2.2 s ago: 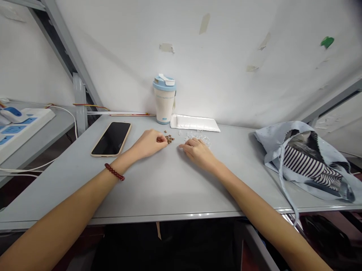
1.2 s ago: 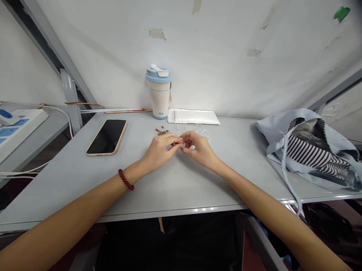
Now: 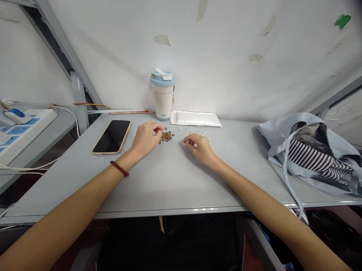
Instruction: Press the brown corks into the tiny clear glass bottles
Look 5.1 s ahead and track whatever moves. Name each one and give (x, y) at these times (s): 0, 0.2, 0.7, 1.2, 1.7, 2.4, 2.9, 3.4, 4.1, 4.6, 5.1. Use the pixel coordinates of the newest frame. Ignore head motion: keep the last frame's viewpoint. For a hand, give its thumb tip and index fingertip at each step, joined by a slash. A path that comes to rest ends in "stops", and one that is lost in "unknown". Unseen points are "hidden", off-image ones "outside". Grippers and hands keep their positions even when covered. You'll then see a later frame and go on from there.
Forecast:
small brown cork: hidden hidden hidden (170, 140) (182, 143) (188, 139) (180, 142) stops
tiny clear glass bottle: hidden hidden (191, 139) (189, 137) (184, 143) (188, 138) (181, 142) stops
small brown cork: hidden hidden hidden hidden hidden hidden hidden (171, 139) (174, 142) (177, 143) (183, 144)
tiny clear glass bottle: hidden hidden hidden hidden hidden hidden hidden hidden hidden (191, 141) (185, 145)
left hand: (159, 131)/(165, 132) (160, 132)/(165, 133) (160, 142)/(156, 143) (172, 142)/(170, 141) (183, 146)/(180, 145) (161, 131)/(162, 132) (161, 140)/(163, 141) (171, 141)/(171, 141) (175, 143)/(174, 143) (178, 145)/(176, 145) (184, 143)/(183, 143)
right hand: (186, 144)/(184, 145) (186, 143)/(184, 145) (192, 143)/(191, 140) (191, 140)/(189, 138) (184, 144)/(182, 143) (191, 139)/(187, 136) (201, 150)/(196, 145) (200, 149)/(196, 147) (197, 147)/(191, 148) (196, 141)/(193, 146) (185, 147)/(183, 150)

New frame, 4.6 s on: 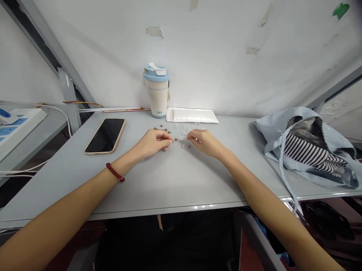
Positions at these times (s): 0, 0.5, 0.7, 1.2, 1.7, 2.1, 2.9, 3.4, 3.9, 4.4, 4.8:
small brown cork: (173, 141) (179, 141) (179, 143) (180, 148) (185, 139) hidden hidden hidden hidden hidden hidden
tiny clear glass bottle: (187, 139) (180, 143) (180, 145) (181, 149) (183, 139) hidden hidden hidden hidden hidden hidden
small brown cork: hidden hidden hidden hidden hidden (159, 135) (170, 135) (179, 138) (181, 139) (185, 136) hidden
tiny clear glass bottle: hidden hidden hidden hidden hidden (194, 137) (189, 138) (181, 139) (182, 141) (184, 136) hidden
left hand: (174, 142)/(172, 142) (179, 140)/(178, 141) (180, 142)/(178, 143) (182, 146)/(179, 149) (170, 131)/(168, 136) (159, 136)/(159, 138) (173, 138)/(169, 137) (181, 139)/(178, 138) (181, 141)/(180, 138) (163, 130)/(164, 126) (162, 132)/(164, 130)
right hand: (193, 139)/(190, 144) (181, 144)/(179, 148) (180, 146)/(181, 153) (180, 151)/(188, 159) (185, 139)/(191, 147) (195, 137)/(195, 138) (193, 143)/(191, 143) (180, 143)/(183, 141) (180, 144)/(181, 144) (187, 137)/(185, 136) (200, 135)/(196, 133)

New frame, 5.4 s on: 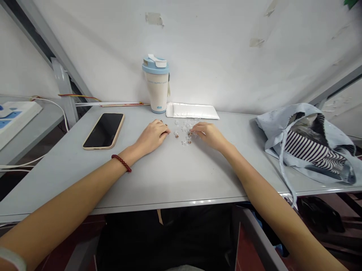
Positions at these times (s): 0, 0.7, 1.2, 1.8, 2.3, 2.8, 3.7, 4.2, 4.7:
small brown cork: hidden (169, 128) (183, 136) (184, 139) (190, 129) hidden hidden hidden hidden
tiny clear glass bottle: hidden (193, 127) (185, 133) (185, 137) (189, 129) hidden hidden hidden hidden
small brown cork: hidden hidden hidden hidden hidden (164, 133) (181, 135) (182, 136) (185, 133)
tiny clear glass bottle: hidden hidden hidden hidden hidden (205, 137) (184, 136) (183, 137) (184, 134)
left hand: (167, 132)/(170, 136) (170, 130)/(169, 128) (183, 139)/(184, 137) (184, 141)/(183, 143) (159, 126)/(158, 127) (166, 134)/(164, 137) (183, 136)/(183, 136) (186, 143)/(184, 136) (173, 133)/(171, 121)
right hand: (198, 131)/(190, 133) (197, 129)/(190, 122) (185, 130)/(185, 128) (183, 136)/(183, 137) (190, 129)/(188, 129) (206, 138)/(206, 138) (185, 139)/(190, 132) (183, 137)/(190, 133) (184, 134)/(191, 131)

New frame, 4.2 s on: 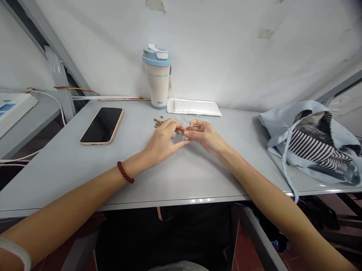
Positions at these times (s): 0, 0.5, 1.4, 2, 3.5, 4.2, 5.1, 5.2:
small brown cork: hidden hidden (169, 128) (183, 135) (183, 138) hidden hidden hidden
tiny clear glass bottle: hidden hidden (198, 138) (186, 134) (185, 138) hidden hidden hidden
left hand: (187, 140)/(185, 132) (174, 129)/(171, 117) (172, 130)/(169, 130) (186, 137)/(182, 134) (185, 141)/(187, 138) (161, 121)/(162, 123) (162, 130)/(161, 131) (169, 131)/(168, 132)
right hand: (185, 133)/(191, 129) (185, 130)/(192, 128) (200, 142)/(199, 139) (191, 129)/(192, 124) (181, 138)/(185, 132) (210, 126)/(211, 125) (194, 131)/(193, 130) (189, 133)/(189, 130)

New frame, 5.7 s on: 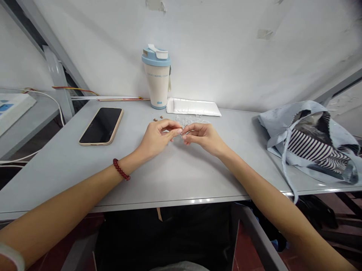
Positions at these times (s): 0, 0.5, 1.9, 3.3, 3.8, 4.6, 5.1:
small brown cork: hidden hidden (158, 128) (181, 135) (185, 136) hidden hidden
tiny clear glass bottle: hidden hidden (197, 129) (182, 136) (184, 138) hidden hidden
tiny clear glass bottle: hidden hidden hidden hidden hidden (209, 130) (198, 126)
left hand: (183, 131)/(182, 130) (182, 137)/(186, 134) (157, 130)/(160, 129) (187, 138)/(176, 138) (189, 134)/(186, 142) (157, 126)/(157, 127) (169, 130)/(167, 133)
right hand: (183, 138)/(183, 135) (185, 135)/(183, 134) (202, 130)/(195, 128) (183, 138)/(178, 139) (182, 139)/(180, 144) (212, 132)/(208, 132) (197, 127)/(199, 126)

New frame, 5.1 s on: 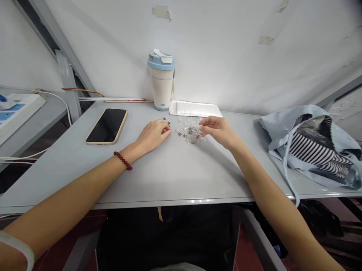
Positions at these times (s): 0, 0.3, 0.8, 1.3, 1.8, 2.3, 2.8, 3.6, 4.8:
small brown cork: (170, 131) (187, 137) (185, 137) (189, 133) (193, 131) hidden hidden hidden hidden
tiny clear glass bottle: (200, 128) (189, 134) (187, 137) (188, 140) (192, 131) hidden hidden hidden hidden
small brown cork: hidden hidden hidden hidden hidden hidden (164, 130) (188, 137) (189, 140)
tiny clear glass bottle: hidden hidden hidden hidden hidden hidden (211, 128) (190, 135) (190, 139)
left hand: (171, 131)/(170, 134) (187, 138)/(185, 140) (192, 142)/(188, 137) (190, 145)/(190, 142) (169, 133)/(172, 130) (163, 129)/(163, 129) (163, 131)/(164, 133) (188, 138)/(187, 138) (189, 147)/(191, 144)
right hand: (199, 129)/(200, 128) (189, 132)/(191, 132) (188, 136)/(187, 135) (187, 139)/(188, 139) (194, 130)/(198, 129) (214, 131)/(214, 129) (212, 131)/(212, 130) (190, 132)/(189, 133) (189, 140)/(191, 134)

